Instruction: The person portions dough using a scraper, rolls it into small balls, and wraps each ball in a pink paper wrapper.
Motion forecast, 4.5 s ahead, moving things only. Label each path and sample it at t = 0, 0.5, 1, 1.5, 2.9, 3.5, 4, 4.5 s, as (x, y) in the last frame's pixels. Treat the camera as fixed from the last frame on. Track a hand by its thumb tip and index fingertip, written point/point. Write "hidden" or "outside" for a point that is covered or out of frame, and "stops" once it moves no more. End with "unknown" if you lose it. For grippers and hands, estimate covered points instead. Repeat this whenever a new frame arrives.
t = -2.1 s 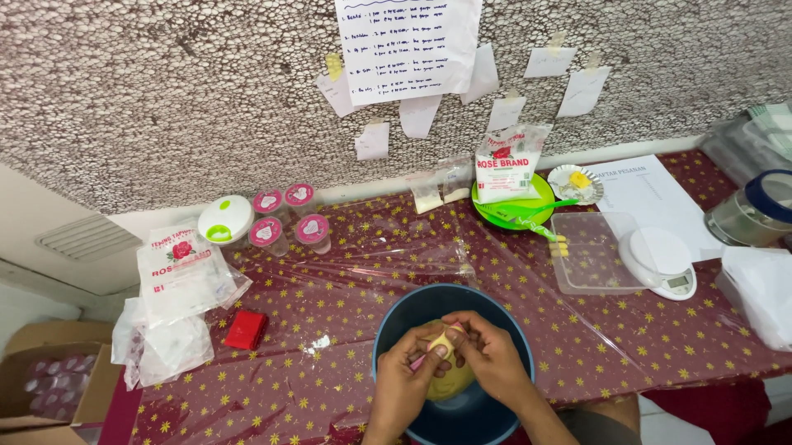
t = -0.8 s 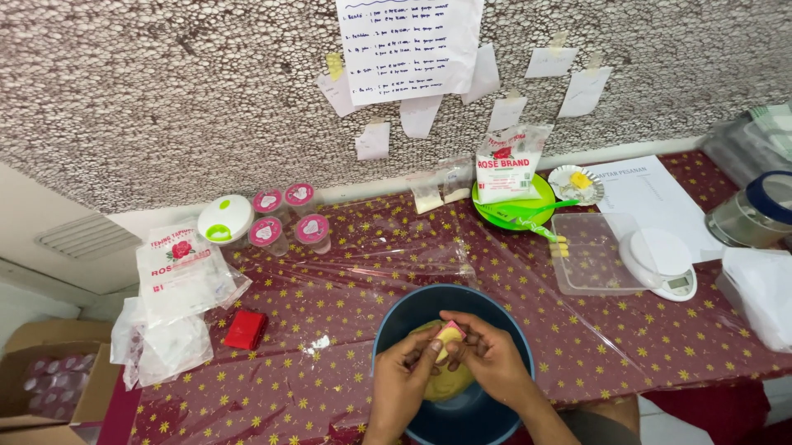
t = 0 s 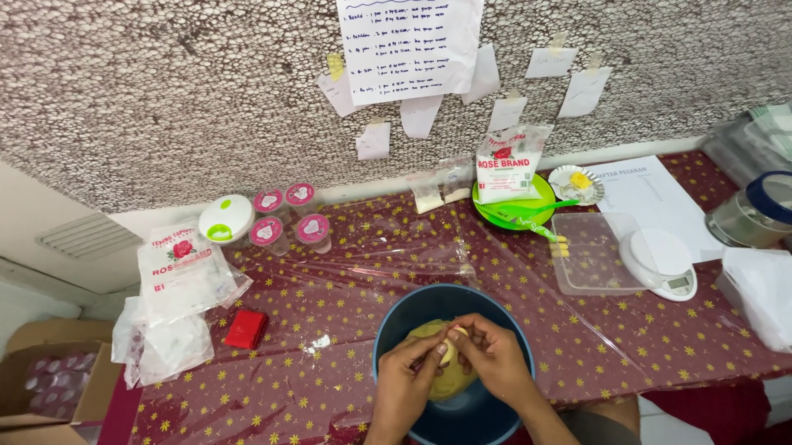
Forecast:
left hand: (443, 349)/(447, 330) (440, 348)/(448, 323) (445, 351)/(447, 330) (447, 355)/(447, 329) (434, 340)/(440, 320) (431, 339)/(435, 318) (432, 340)/(436, 319) (443, 343)/(448, 331)
right hand: (451, 334)/(446, 333) (452, 337)/(445, 330) (447, 336)/(444, 342) (448, 332)/(449, 340) (441, 351)/(446, 318) (453, 335)/(442, 312) (459, 329)/(444, 317) (449, 335)/(444, 328)

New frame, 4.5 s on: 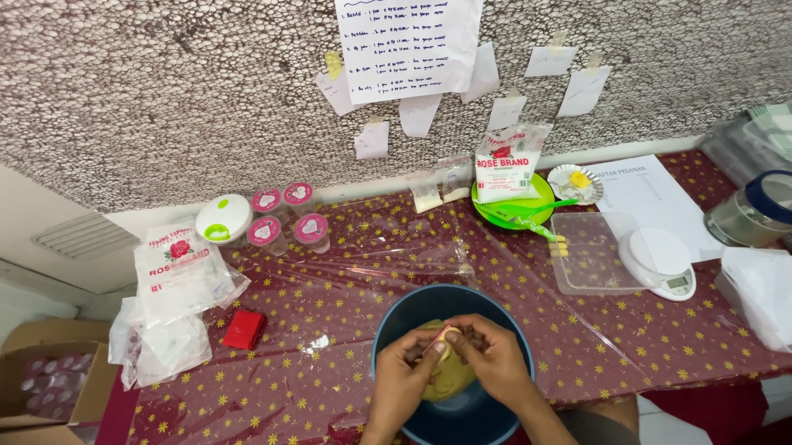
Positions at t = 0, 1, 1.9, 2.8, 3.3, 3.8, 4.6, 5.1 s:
shaped piece of yellow dough: (445, 342) (440, 344) (446, 340) (446, 345) (438, 339) (429, 329) (430, 326) (440, 330)
left hand: (443, 343)/(448, 331) (447, 350)/(445, 341) (448, 352)/(447, 335) (443, 350)/(448, 332) (433, 341)/(438, 324) (433, 342)/(427, 314) (424, 335)/(425, 308) (431, 342)/(433, 315)
right hand: (449, 335)/(443, 328) (449, 332)/(444, 331) (448, 336)/(446, 335) (453, 331)/(450, 341) (446, 349)/(440, 338) (457, 326)/(446, 328) (455, 328)/(443, 332) (434, 350)/(437, 342)

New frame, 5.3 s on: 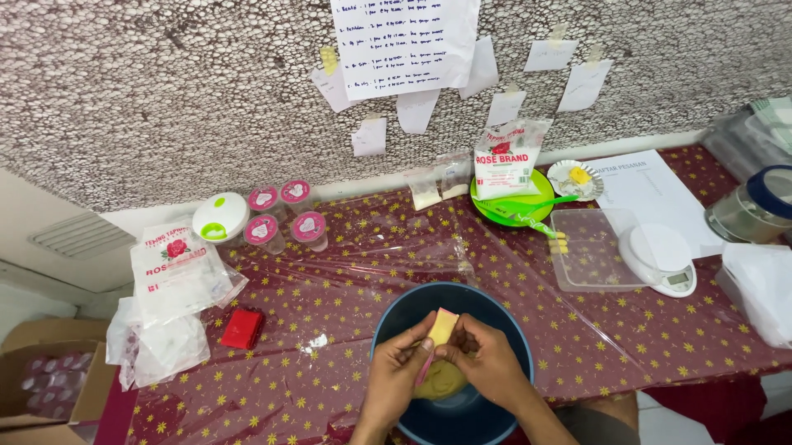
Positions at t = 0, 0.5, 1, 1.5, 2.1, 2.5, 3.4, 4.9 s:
small pink plastic dough mold: (432, 350) (428, 350) (442, 333) (454, 342) (454, 338) (450, 332) (441, 330) (443, 330)
shaped piece of yellow dough: (443, 328) (438, 335) (443, 333) (454, 341) (454, 337) (455, 332) (450, 327) (447, 331)
left hand: (432, 341)/(435, 313) (428, 339)/(432, 318) (441, 349)/(438, 318) (449, 354)/(454, 333) (448, 351)/(456, 333) (440, 348)/(449, 323) (430, 348)/(442, 318) (432, 349)/(443, 318)
right hand: (434, 348)/(437, 340) (428, 357)/(444, 355) (447, 334)/(456, 346) (451, 330)/(456, 340) (448, 330)/(456, 341) (443, 334)/(451, 334) (436, 341)/(443, 317) (460, 320)/(447, 321)

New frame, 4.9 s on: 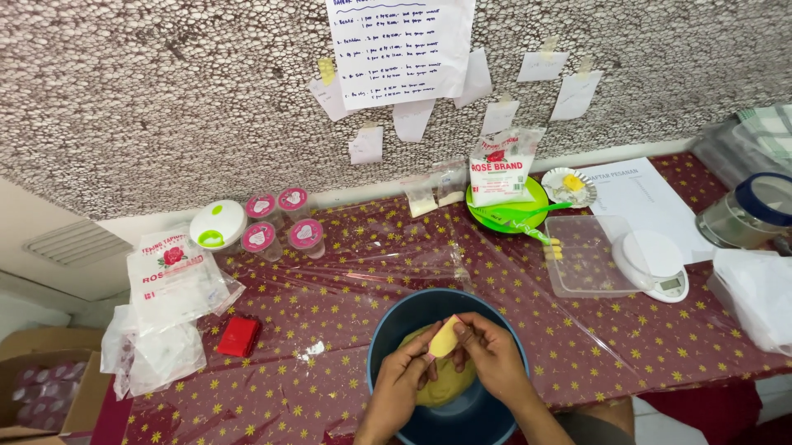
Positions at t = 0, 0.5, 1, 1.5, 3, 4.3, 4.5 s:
small pink plastic dough mold: (441, 336) (439, 336) hidden hidden (448, 342) (447, 351) (446, 352)
shaped piece of yellow dough: (444, 337) (447, 329) (450, 328) (451, 329) (460, 337) (467, 336) (466, 335)
right hand: (458, 326)/(444, 327) (434, 343)/(446, 300) (434, 344)/(448, 301) (433, 347)/(452, 299) (436, 348)/(460, 291) (454, 329)/(465, 293) (454, 327)/(466, 292)

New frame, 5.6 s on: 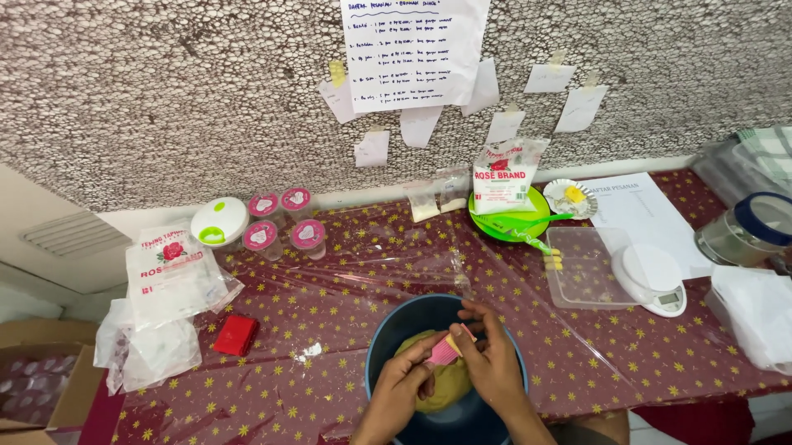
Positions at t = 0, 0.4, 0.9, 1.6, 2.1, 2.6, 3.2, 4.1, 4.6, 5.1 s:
shaped piece of yellow dough: (460, 339) (463, 336) (459, 341) (458, 340) (462, 335) (451, 327) (446, 327) (445, 331) stops
left hand: (431, 361)/(446, 332) (432, 361)/(445, 331) (431, 363)/(446, 334) (432, 361)/(446, 334) (430, 359)/(442, 329) (427, 367)/(442, 337) (432, 368)/(438, 320) (429, 353)/(434, 322) (430, 353)/(435, 323) (432, 359)/(440, 333)
right hand: (456, 327)/(462, 303) (455, 328)/(461, 303) (465, 323)/(463, 307) (461, 324)/(462, 306) (478, 323)/(470, 309) (457, 341)/(454, 322) (451, 344)/(446, 314) (459, 341)/(451, 324) stops

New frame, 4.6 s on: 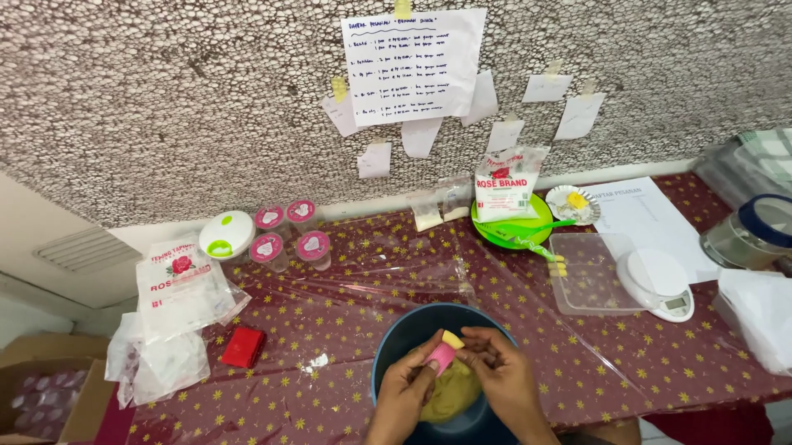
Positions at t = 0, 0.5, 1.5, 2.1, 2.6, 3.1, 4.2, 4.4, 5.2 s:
small pink plastic dough mold: (441, 357) (437, 362) (433, 348) (421, 349) (413, 353) (413, 347) (398, 336) stops
shaped piece of yellow dough: (452, 340) (454, 341) hidden (489, 336) (557, 265) hidden (558, 284) stops
left hand: (434, 362)/(439, 332) (436, 368)/(445, 342) (446, 354)/(448, 349) (428, 368)/(435, 350) (420, 367)/(426, 352) (421, 362)/(427, 350) (398, 346)/(389, 319) (399, 346)/(390, 317) (396, 350)/(408, 331)
right hand: (457, 354)/(460, 333) (460, 352)/(457, 336) (454, 364)/(445, 349) (492, 342)/(484, 332) (571, 288)/(561, 275) (562, 281)/(550, 273) (445, 382)/(436, 356) (451, 369)/(437, 354) (464, 334)/(455, 328)

